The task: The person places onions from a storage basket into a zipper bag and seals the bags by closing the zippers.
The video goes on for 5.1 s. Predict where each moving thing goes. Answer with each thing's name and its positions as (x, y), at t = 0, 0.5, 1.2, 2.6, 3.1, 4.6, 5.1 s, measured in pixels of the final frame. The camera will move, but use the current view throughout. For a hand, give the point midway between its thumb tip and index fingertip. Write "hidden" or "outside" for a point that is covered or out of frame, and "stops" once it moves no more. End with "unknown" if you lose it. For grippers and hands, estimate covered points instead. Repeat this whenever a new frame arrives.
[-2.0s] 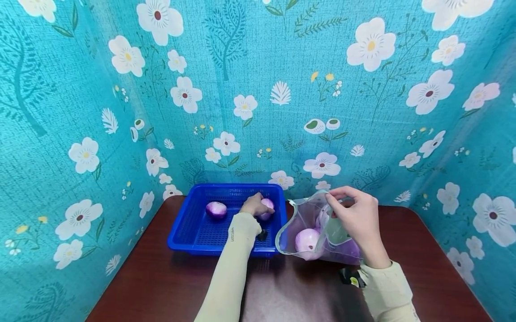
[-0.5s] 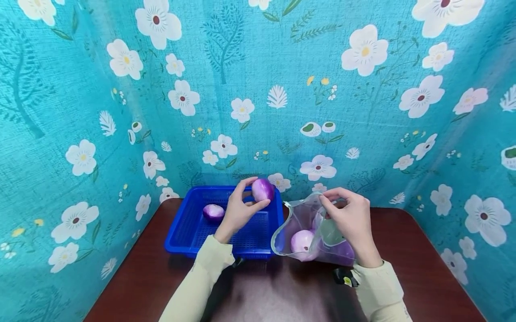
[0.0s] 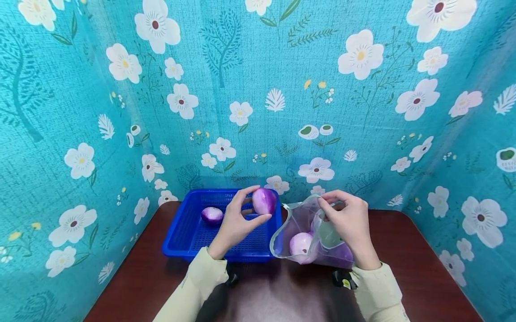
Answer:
dark purple onion: (264, 201) (271, 216) (290, 226) (312, 218) stops
left hand: (269, 202) (276, 218) (297, 228) (304, 233) (283, 225) (211, 204) (215, 212)

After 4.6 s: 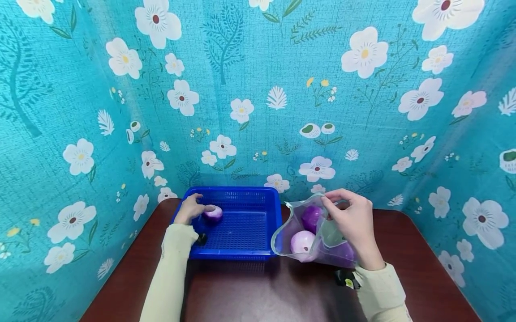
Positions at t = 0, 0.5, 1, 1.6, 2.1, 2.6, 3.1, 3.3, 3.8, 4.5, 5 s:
purple and white onion: (213, 213) (214, 213) (217, 214) (218, 208) (226, 200) (236, 206) (241, 209) (246, 210) (257, 215) (277, 229) (290, 231)
left hand: (211, 202) (215, 210) (220, 215) (221, 208) (230, 200) (239, 207) (243, 210) (247, 211) (258, 216) (278, 231) (292, 233)

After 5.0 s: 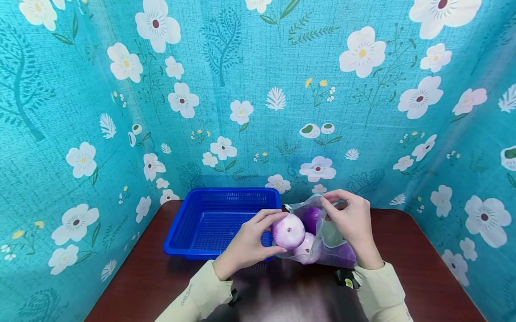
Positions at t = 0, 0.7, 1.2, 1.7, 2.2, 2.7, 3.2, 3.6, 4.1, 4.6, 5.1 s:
purple and white onion: (288, 231) (301, 228) (306, 224) (309, 220) (309, 220) (309, 220) (309, 220) hidden hidden hidden hidden
clear printed zipper bag: (317, 233) (318, 234) (318, 233) (319, 232) (317, 233) (318, 229) (320, 222) (319, 217) (318, 215) (313, 215) (312, 216)
left hand: (292, 233) (304, 230) (308, 224) (303, 230) (284, 239) (285, 225) (288, 193) (292, 178) (296, 170) (297, 173) (293, 194)
right hand: (326, 199) (325, 199) (324, 198) (328, 198) (328, 198) (334, 193) (350, 184) (360, 180) (369, 177) (353, 180) (350, 178)

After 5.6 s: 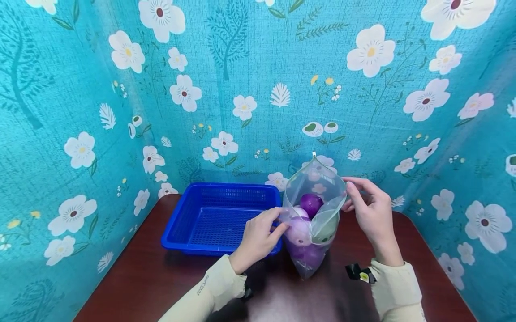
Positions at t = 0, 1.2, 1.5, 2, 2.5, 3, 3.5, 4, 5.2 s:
clear printed zipper bag: (312, 216) (309, 217) (309, 217) (315, 216) (323, 218) (327, 212) (329, 211) (328, 211) (325, 214)
left hand: (294, 218) (292, 213) (289, 209) (285, 203) (309, 214) (295, 180) (292, 169) (287, 169) (284, 168)
right hand: (351, 182) (325, 180) (325, 172) (346, 180) (358, 188) (372, 195) (381, 200) (387, 191) (388, 189)

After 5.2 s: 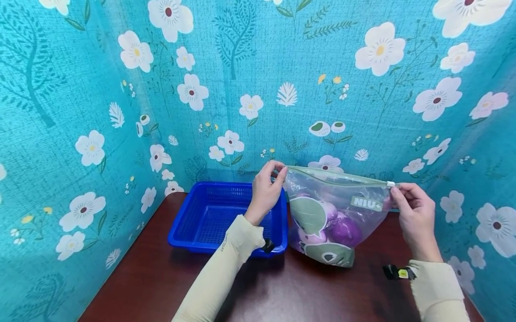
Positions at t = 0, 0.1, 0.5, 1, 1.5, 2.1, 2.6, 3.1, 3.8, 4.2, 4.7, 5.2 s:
left hand: (291, 168) (291, 166) (334, 186) (383, 182) (386, 183) (385, 185) (383, 185) (377, 184) (369, 184) (362, 183) (353, 181) (346, 180)

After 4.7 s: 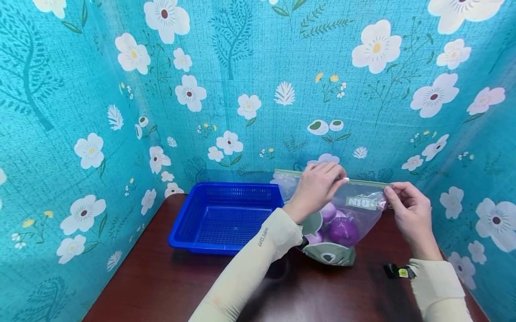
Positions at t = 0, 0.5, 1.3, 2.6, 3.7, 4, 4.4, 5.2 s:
left hand: (352, 180) (345, 178) (334, 177) (314, 176) (302, 172) (299, 172) (296, 172) (296, 170)
right hand: (391, 189) (394, 190) (397, 192) (401, 192) stops

